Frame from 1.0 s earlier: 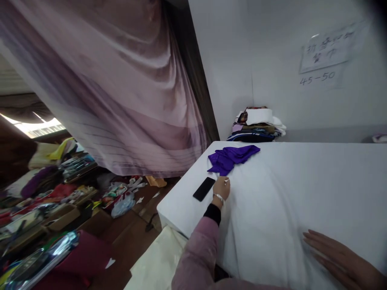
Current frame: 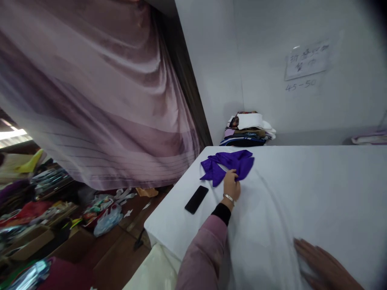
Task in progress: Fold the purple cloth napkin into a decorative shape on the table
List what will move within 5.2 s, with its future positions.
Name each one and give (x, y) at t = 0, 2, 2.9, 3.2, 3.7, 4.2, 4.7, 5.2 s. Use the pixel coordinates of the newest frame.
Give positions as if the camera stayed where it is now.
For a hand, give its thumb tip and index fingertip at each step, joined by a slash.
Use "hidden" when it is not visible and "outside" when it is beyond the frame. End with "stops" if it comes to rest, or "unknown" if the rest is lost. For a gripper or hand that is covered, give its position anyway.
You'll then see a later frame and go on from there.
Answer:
purple cloth napkin: (239, 165) outside (334, 237) (339, 240) (342, 253) (353, 264) (337, 261) (334, 211)
left hand: (236, 184)/(239, 178) (181, 215)/(174, 212) (297, 218)/(293, 208) (292, 214)/(290, 210) (292, 224)/(296, 224) (320, 236)/(321, 235) (292, 250)/(290, 242) (254, 183)/(252, 188)
right hand: (308, 278)/(296, 249) outside outside/(330, 284) outside/(333, 277) outside outside (375, 239)/(366, 232) outside

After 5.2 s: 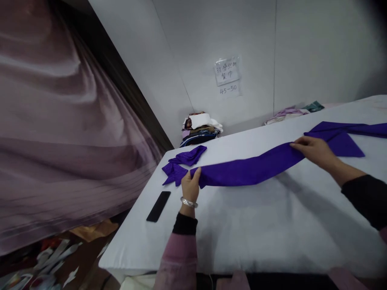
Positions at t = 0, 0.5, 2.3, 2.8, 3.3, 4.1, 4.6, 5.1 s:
purple cloth napkin: (251, 170) (258, 191) (254, 192) (241, 107) (252, 170) (253, 184) (262, 189) (268, 188)
left hand: (200, 169)/(202, 174) (204, 190)/(202, 194) (202, 197)/(209, 189) (169, 102)/(171, 97) (202, 205)/(210, 201) (220, 219)/(225, 216) (212, 221)/(212, 224) (211, 186)/(211, 187)
right hand: (290, 145)/(293, 147) (301, 177)/(303, 180) unknown

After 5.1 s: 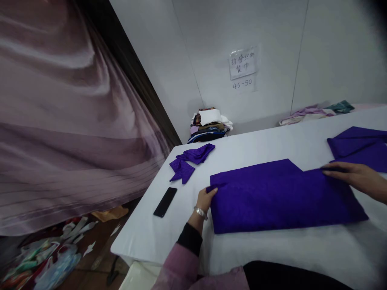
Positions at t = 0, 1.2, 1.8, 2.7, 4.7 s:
purple cloth napkin: (281, 198) (264, 188) (264, 187) (270, 178) (273, 193)
left hand: (218, 188)/(218, 189) (209, 177)/(207, 175) (209, 177)/(208, 174) (244, 199)/(240, 187) (269, 228)/(261, 206)

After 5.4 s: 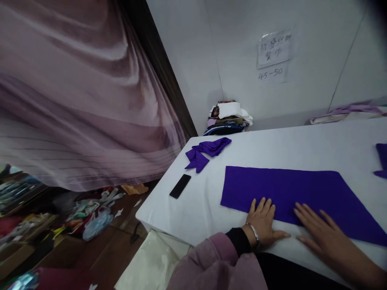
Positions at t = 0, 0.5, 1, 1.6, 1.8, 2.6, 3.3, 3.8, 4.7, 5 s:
purple cloth napkin: (293, 197) (293, 197) (293, 197) (293, 197) (293, 197) (293, 197) (293, 197) (286, 191) (289, 194) (288, 194)
left hand: (287, 232)/(276, 204) (228, 197)/(216, 186) (250, 174)/(239, 166) (247, 173)/(237, 165) (247, 173)/(237, 165) (248, 174)/(238, 166) (244, 174)/(238, 168) (230, 168)/(229, 168) stops
right hand: (294, 239)/(287, 213) (296, 245)/(287, 216) (293, 231)/(283, 207) (298, 177)/(300, 168) (321, 176)/(328, 167) (308, 178)/(315, 169) (306, 186)/(304, 180) (318, 190)/(312, 186) (313, 183)/(312, 177) (305, 184)/(304, 174)

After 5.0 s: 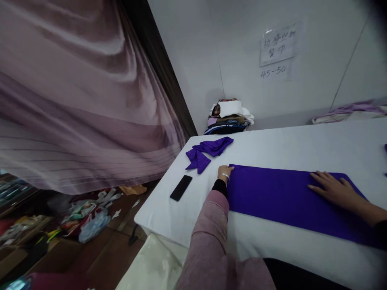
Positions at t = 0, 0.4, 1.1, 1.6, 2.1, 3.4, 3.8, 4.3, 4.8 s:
left hand: (233, 166)/(231, 169) (233, 168)/(231, 170) (232, 169)/(230, 169) (240, 167)/(235, 162) (264, 198)/(256, 185) (252, 189)/(242, 178) (257, 177)/(243, 169) (251, 175)/(238, 168) (254, 173)/(243, 165)
right hand: (311, 186)/(309, 175) (298, 183)/(297, 173) (277, 181)/(277, 171) (287, 190)/(287, 176) (295, 210)/(293, 191) (311, 210)/(304, 190) (268, 189)/(267, 178) (327, 183)/(333, 173) (281, 178)/(280, 168)

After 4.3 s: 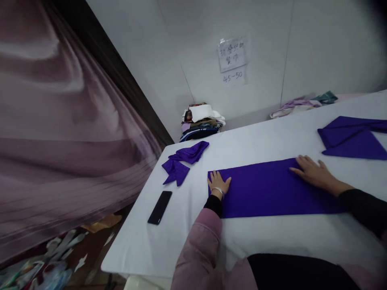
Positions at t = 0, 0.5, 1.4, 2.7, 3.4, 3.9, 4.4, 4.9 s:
purple cloth napkin: (269, 189) (269, 189) (269, 189) (269, 189) (275, 192) (289, 185) (294, 188) (290, 183)
right hand: (290, 169)/(292, 159) (256, 173)/(254, 163) (263, 174)/(261, 163) (359, 211)/(344, 189) (273, 226)/(261, 205) (285, 175)/(274, 175) unknown

